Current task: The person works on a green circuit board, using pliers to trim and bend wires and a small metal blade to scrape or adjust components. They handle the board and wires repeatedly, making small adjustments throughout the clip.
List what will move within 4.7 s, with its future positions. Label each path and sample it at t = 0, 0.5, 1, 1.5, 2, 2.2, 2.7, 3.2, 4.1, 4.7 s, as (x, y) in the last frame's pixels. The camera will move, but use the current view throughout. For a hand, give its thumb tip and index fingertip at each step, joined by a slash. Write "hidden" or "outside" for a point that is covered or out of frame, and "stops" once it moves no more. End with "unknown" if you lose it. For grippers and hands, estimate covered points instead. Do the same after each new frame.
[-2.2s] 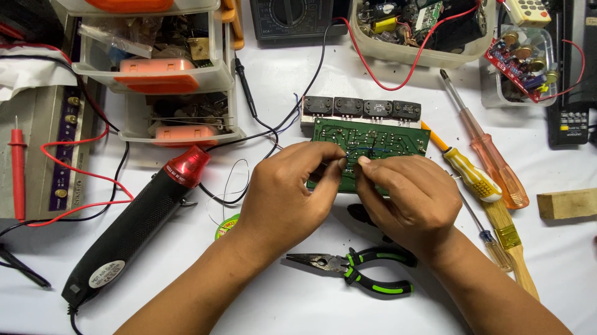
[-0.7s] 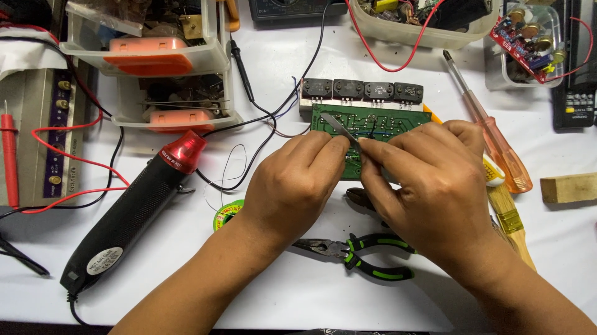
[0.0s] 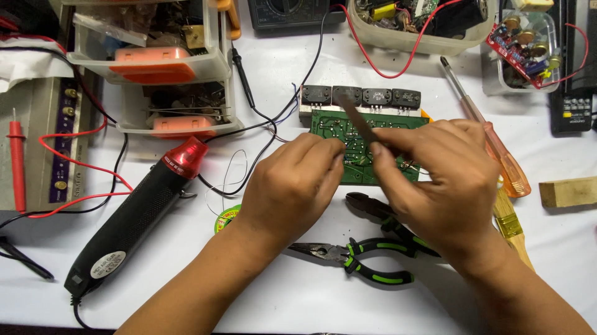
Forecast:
small flat metal blade: (357, 120) (358, 139) (363, 154) (362, 155) (362, 154) (363, 153) (363, 151) (458, 56) hidden hidden
right hand: (377, 140)/(374, 139) (363, 148)/(371, 153) (354, 152)/(362, 154) (354, 151)/(363, 156) (354, 152)/(364, 155) (353, 152)/(365, 158) (353, 151)/(365, 157) (486, 72)/(479, 67) (437, 80)/(439, 76) (359, 149)/(361, 153)

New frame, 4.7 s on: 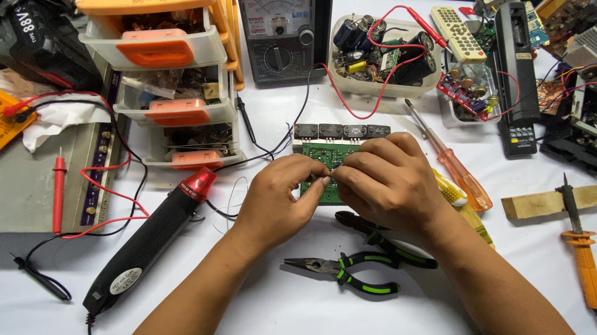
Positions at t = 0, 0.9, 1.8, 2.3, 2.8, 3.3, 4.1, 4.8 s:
right hand: (339, 171)/(341, 174) (396, 142)/(396, 152) (343, 169)/(347, 180) (351, 167)/(354, 178) (347, 164)/(344, 158) (337, 173)/(340, 175) (422, 130)/(422, 135) (421, 127)/(421, 123)

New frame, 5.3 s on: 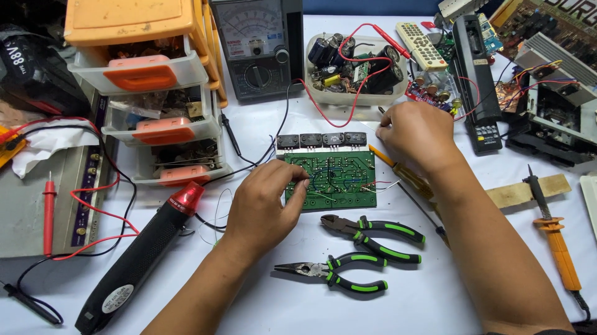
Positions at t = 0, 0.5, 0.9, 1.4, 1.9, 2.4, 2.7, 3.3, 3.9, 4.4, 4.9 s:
small flat metal blade: hidden (368, 134) (377, 112) (390, 98) (385, 104) (387, 104) (376, 121) (383, 124) stops
left hand: (301, 181)/(307, 174) (301, 180)/(307, 174) (302, 182)/(307, 174) (303, 182)/(308, 174) (303, 182)/(308, 174) (302, 182)/(308, 174) (302, 181)/(308, 175) (302, 181)/(308, 170) (299, 180)/(304, 171) (293, 176)/(298, 168) (260, 170)/(298, 170)
right hand: (385, 131)/(384, 126) (381, 139)/(381, 133) (386, 128)/(385, 125) (401, 106)/(393, 104) (393, 113)/(389, 113) (395, 115)/(390, 114) (393, 131)/(384, 125) (405, 141)/(405, 141) (407, 170)/(408, 161) (391, 177)/(387, 171) (381, 201)/(382, 183)

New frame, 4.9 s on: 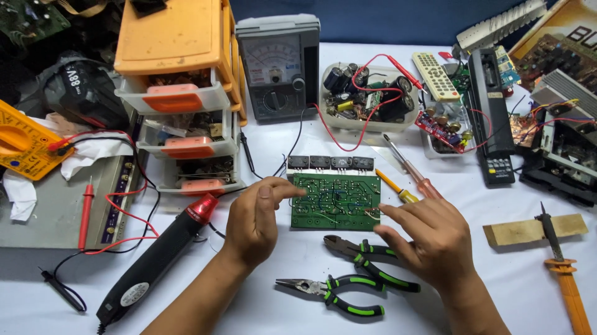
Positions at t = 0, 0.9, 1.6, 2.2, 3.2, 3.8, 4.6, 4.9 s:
short thin brown wire: hidden hidden hidden (278, 214) hidden (252, 169) (207, 173) (220, 160)
left hand: (265, 190)/(302, 190) (304, 215)/(318, 185) (305, 118)/(310, 60) (302, 132)/(304, 80) (266, 191)/(269, 198) (256, 173)/(259, 171) (217, 173)/(218, 170) (229, 179)/(231, 176)
right hand: (378, 227)/(382, 210) (386, 221)/(386, 205) (309, 153)/(304, 149) (300, 181)/(292, 174) (443, 213)/(446, 196) (433, 217)/(436, 205) (387, 209)/(382, 202) (393, 209)/(389, 204)

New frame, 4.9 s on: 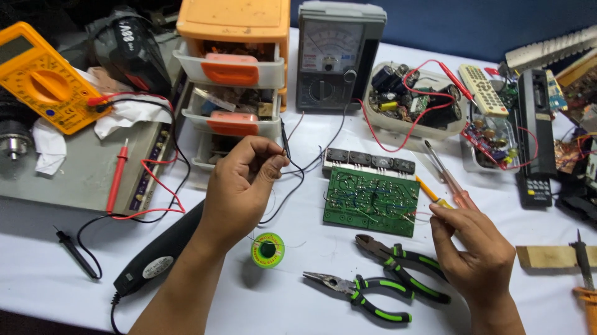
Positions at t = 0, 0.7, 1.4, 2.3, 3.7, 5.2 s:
short thin brown wire: (289, 136) (319, 154) (337, 165) (319, 161) (344, 172) (395, 232)
left hand: (282, 159)/(283, 157) (302, 177)/(309, 167) (322, 191)/(330, 171) (315, 177)/(319, 165) (333, 185)/(330, 172) (363, 236)/(374, 231)
right hand: (438, 216)/(435, 210) (459, 208)/(459, 200) (462, 211)/(464, 202) (458, 215)/(460, 209) outside (400, 231)/(399, 222)

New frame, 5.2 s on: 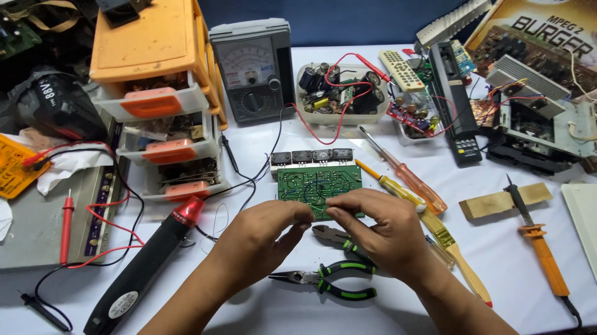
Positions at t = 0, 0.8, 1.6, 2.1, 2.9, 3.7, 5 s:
green and black diagonal cutters: (351, 243) (357, 243) (381, 238) (369, 173) (355, 212) (344, 209) (354, 199)
short thin brown wire: (317, 214) hidden (260, 166) (262, 168) hidden (298, 204) (289, 199)
left hand: (304, 226)/(310, 218) (284, 195)/(284, 198) (254, 173)/(254, 174) (266, 184)/(268, 184) (291, 202)/(291, 201) (293, 211)/(294, 206) (273, 201)/(275, 199)
right hand: (330, 213)/(328, 205) (371, 257)/(359, 239) (413, 261)/(398, 246) (369, 198)/(356, 182) (351, 223)/(357, 223) (349, 214)/(358, 218) (361, 206)/(365, 208)

